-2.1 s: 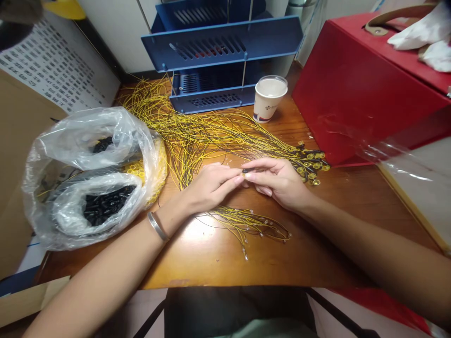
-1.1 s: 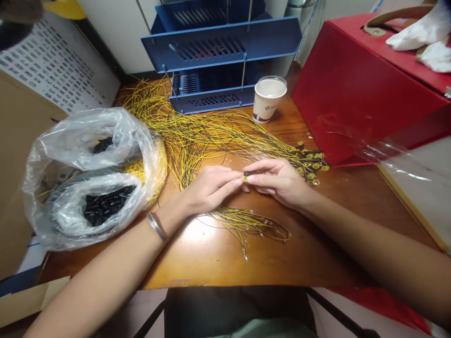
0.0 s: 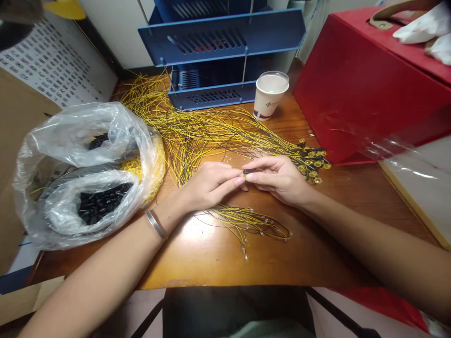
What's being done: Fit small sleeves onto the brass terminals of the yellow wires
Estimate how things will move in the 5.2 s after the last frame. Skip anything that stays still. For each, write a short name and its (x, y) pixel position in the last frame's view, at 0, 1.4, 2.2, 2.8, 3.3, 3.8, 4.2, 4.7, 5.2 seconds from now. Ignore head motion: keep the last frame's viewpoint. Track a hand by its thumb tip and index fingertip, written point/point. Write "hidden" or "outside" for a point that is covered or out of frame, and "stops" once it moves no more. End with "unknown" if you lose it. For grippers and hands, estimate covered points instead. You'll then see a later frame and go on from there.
small black sleeve: (249, 171) (247, 169) (240, 163) (233, 158) (235, 156) (234, 158) stops
small yellow cap: (245, 175) (243, 174) (237, 167) (229, 163) (232, 160) (231, 162) (230, 161) (232, 162) (233, 164)
left hand: (245, 180)/(246, 192) (243, 178)/(241, 189) (238, 173)/(241, 183) (231, 167)/(231, 184) (232, 164)/(233, 177) (233, 167)/(229, 178) (233, 165)/(231, 179) (233, 165)/(233, 179) (235, 169)/(234, 180)
right hand: (245, 179)/(242, 172) (246, 177)/(241, 168) (239, 171)/(235, 162) (231, 164)/(228, 155) (233, 164)/(230, 156) (232, 166)/(229, 156) (232, 165)/(229, 158) (234, 164)/(230, 156) (234, 168)/(231, 160)

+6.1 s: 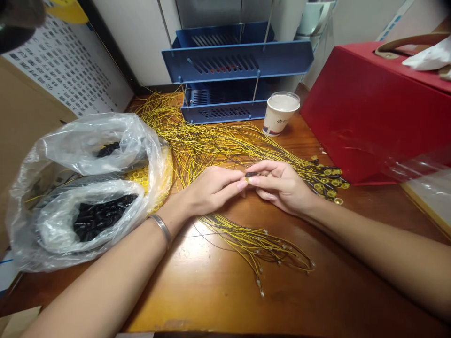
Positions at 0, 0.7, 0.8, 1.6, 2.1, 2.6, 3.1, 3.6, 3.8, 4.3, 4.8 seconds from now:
left hand: (248, 184)/(245, 197) (248, 184)/(246, 196) (248, 184)/(246, 196) (249, 186)/(246, 197) (248, 183)/(240, 195) (247, 182)/(243, 195) (249, 184)/(240, 195) (246, 188)/(235, 196) stops

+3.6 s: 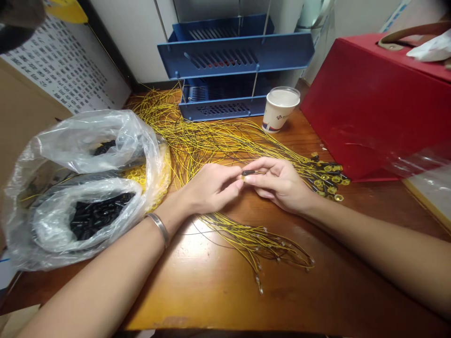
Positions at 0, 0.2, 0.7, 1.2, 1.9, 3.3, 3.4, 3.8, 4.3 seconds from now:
left hand: (245, 185)/(233, 193) (243, 185)/(233, 193) (244, 184)/(234, 193) (246, 183)/(233, 194) (249, 179)/(236, 192) (255, 176)/(238, 204) (254, 176)/(239, 204) (252, 177)/(241, 205) (249, 176)/(241, 206)

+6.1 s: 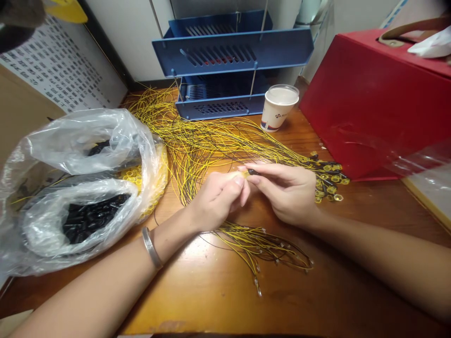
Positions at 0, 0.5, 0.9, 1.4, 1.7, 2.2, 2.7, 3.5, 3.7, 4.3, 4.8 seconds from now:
left hand: (248, 177)/(240, 208) (249, 178)/(239, 208) (249, 176)/(239, 207) (249, 181)/(233, 210) (248, 180)/(227, 208) (247, 175)/(238, 207) (250, 172)/(245, 194) (249, 177)/(242, 193) stops

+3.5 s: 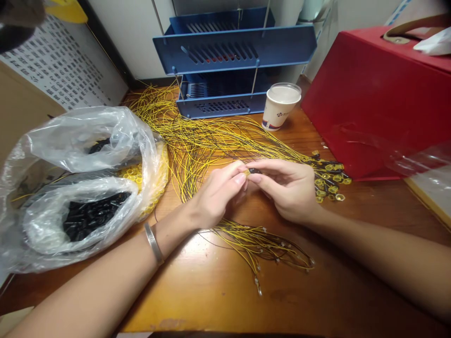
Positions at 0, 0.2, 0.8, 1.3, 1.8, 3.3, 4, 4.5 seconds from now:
right hand: (247, 178)/(243, 167) (247, 178)/(242, 169) (246, 180)/(241, 171) (245, 181)/(241, 171) (246, 181)/(243, 172) (246, 182)/(242, 174) (242, 184)/(239, 176) (243, 183)/(237, 175)

